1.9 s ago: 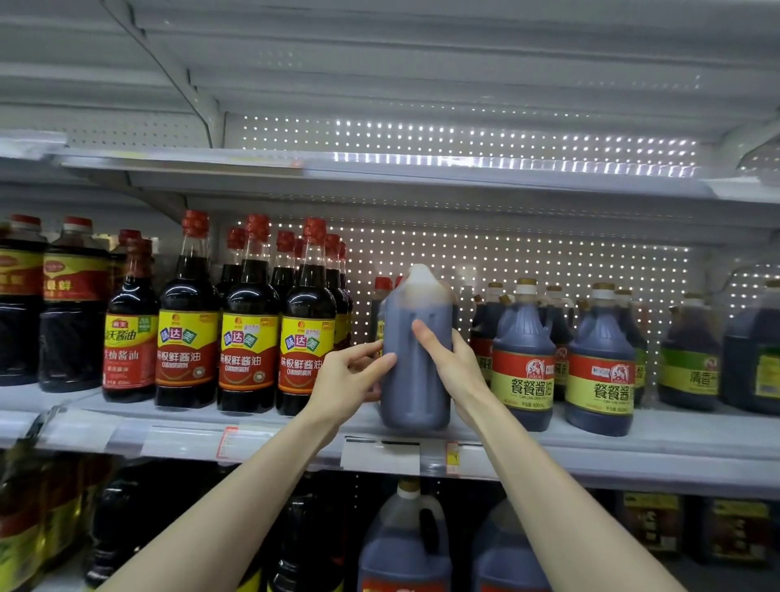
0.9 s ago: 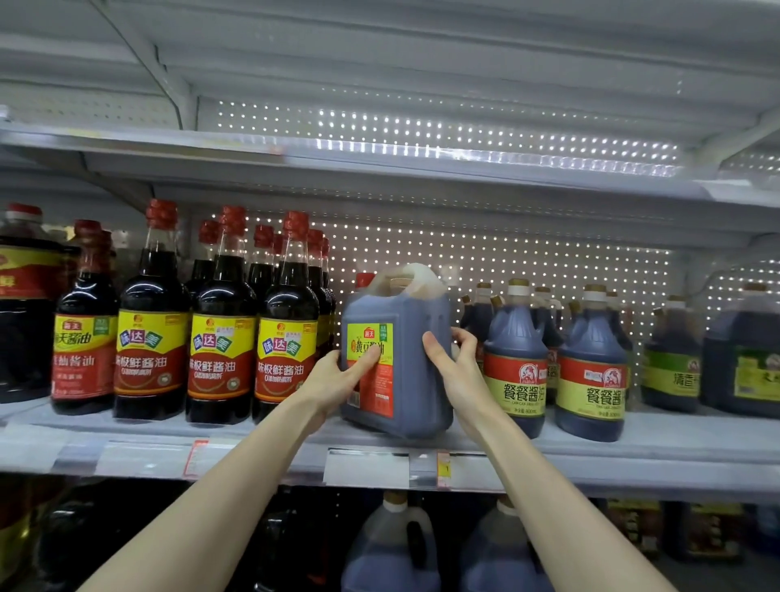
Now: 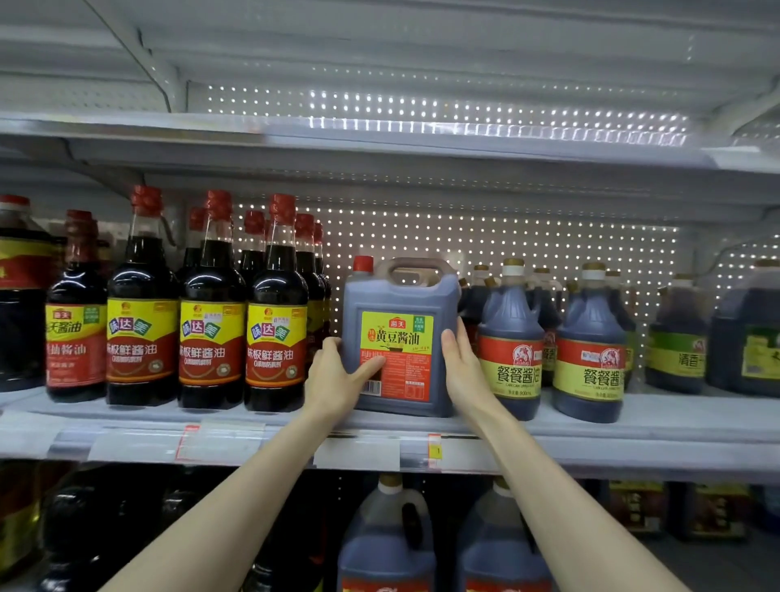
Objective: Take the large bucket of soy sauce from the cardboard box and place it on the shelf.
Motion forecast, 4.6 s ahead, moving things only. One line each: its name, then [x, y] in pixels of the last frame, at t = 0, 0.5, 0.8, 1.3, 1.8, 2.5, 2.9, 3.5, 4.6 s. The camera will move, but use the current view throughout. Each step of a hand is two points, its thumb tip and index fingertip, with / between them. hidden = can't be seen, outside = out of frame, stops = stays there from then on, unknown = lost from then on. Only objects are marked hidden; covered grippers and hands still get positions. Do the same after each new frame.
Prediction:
left hand: [381, 355]/[345, 339] [385, 361]/[348, 350] [384, 359]/[357, 342] [382, 360]/[357, 348] [379, 358]/[356, 341] [379, 349]/[350, 333] [355, 372]/[341, 352] outside outside
right hand: [444, 327]/[453, 310] [449, 334]/[448, 323] [442, 329]/[448, 323] [444, 333]/[443, 324] [443, 330]/[446, 324] [436, 330]/[448, 320] [426, 363]/[443, 344] outside outside

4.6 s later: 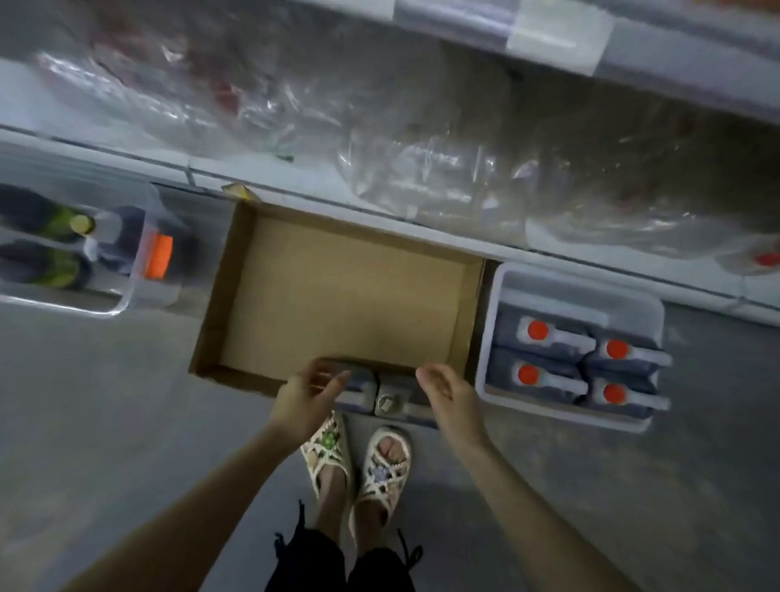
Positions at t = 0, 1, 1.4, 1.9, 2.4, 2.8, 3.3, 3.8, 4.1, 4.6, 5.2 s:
gold-capped rectangular soy sauce jug: [406, 402] [417, 402] [729, 425] hidden hidden hidden hidden hidden hidden hidden hidden
left hand: [344, 371]/[338, 372] [376, 397]/[369, 403] [574, 427]/[505, 263] unknown
right hand: [416, 372]/[416, 369] [419, 382]/[430, 408] [776, 279]/[779, 366] unknown

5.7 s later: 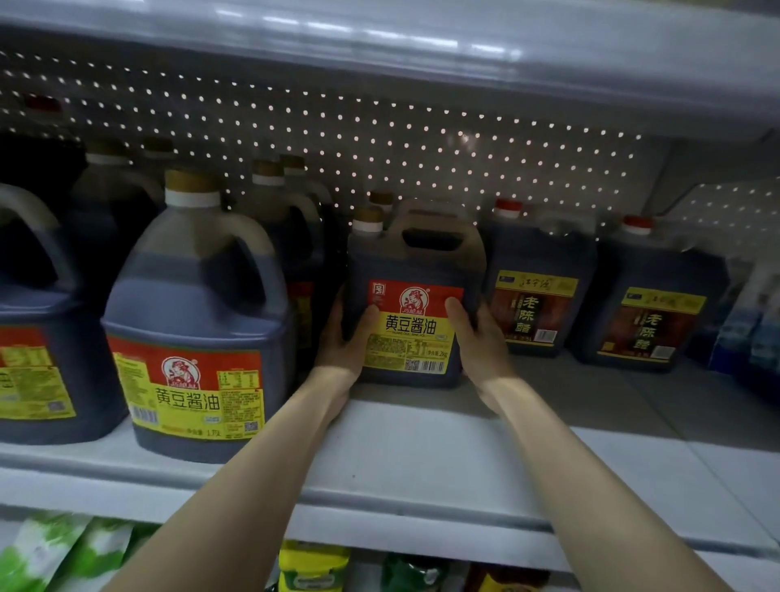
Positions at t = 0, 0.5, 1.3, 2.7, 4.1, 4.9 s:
gold-capped rectangular soy sauce jug: [412, 303] [410, 302] [411, 301] [417, 264] stops
left hand: [376, 302]/[350, 282] [374, 300]/[349, 283] [371, 331]/[345, 310] unknown
right hand: [444, 292]/[457, 286] [444, 298]/[458, 286] [449, 336]/[464, 322] unknown

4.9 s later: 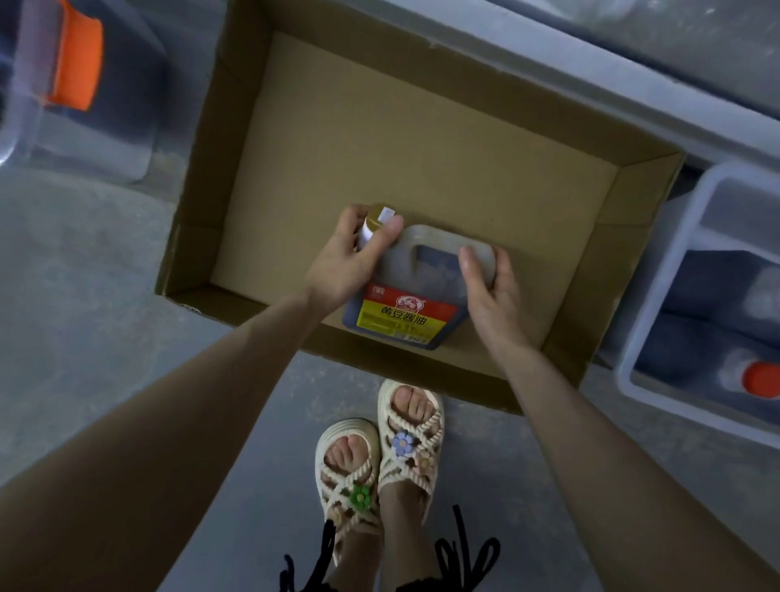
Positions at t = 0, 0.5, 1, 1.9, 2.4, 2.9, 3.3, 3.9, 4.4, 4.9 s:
gold-capped rectangular soy sauce jug: [412, 286] [420, 264] outside hidden hidden hidden hidden hidden hidden hidden
left hand: [395, 220]/[387, 222] [404, 175]/[393, 198] unknown
right hand: [464, 249]/[473, 243] [471, 209]/[472, 214] unknown

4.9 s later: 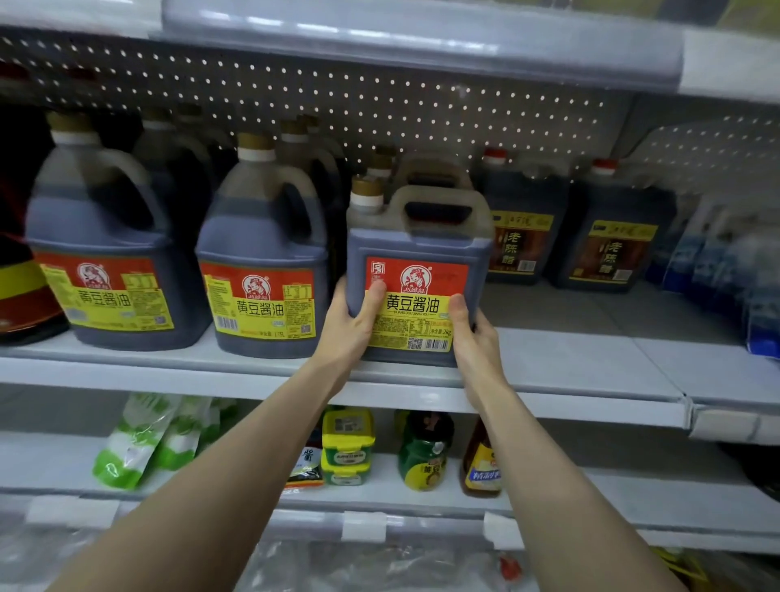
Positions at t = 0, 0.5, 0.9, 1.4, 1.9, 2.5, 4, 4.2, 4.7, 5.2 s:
left hand: [384, 282]/[376, 270] [382, 302]/[375, 283] stops

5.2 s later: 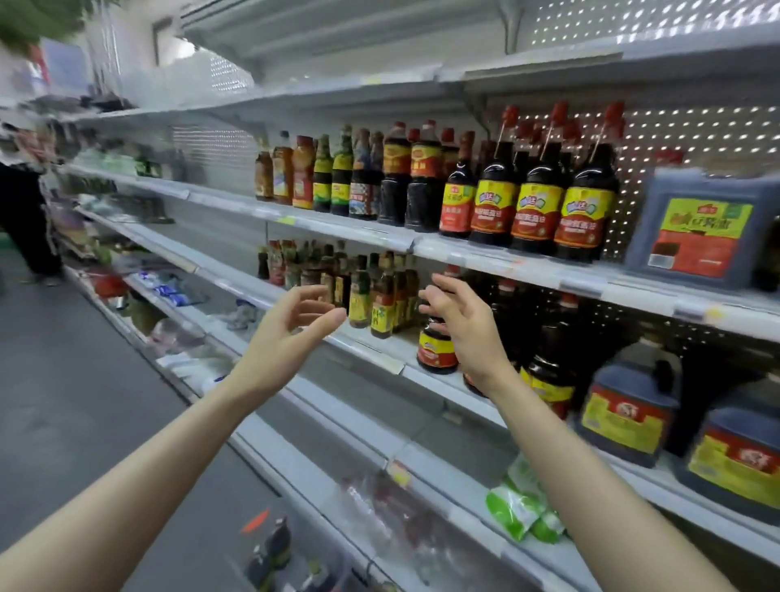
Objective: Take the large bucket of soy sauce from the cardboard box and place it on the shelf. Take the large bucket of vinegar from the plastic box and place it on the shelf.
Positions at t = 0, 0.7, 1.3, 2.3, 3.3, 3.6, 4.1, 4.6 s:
large vinegar jug with green and yellow label: hidden outside outside [290, 569] [402, 362] [530, 421] hidden hidden
left hand: [342, 311]/[335, 286] [268, 401]/[267, 401] [278, 506]/[276, 507] [278, 532]/[276, 536] [348, 338]/[405, 328] [437, 382]/[521, 348] unknown
right hand: [428, 288]/[428, 274] [304, 401]/[310, 399] [298, 525]/[297, 525] [302, 536]/[289, 550] [399, 277]/[383, 300] [528, 262]/[539, 327] unknown

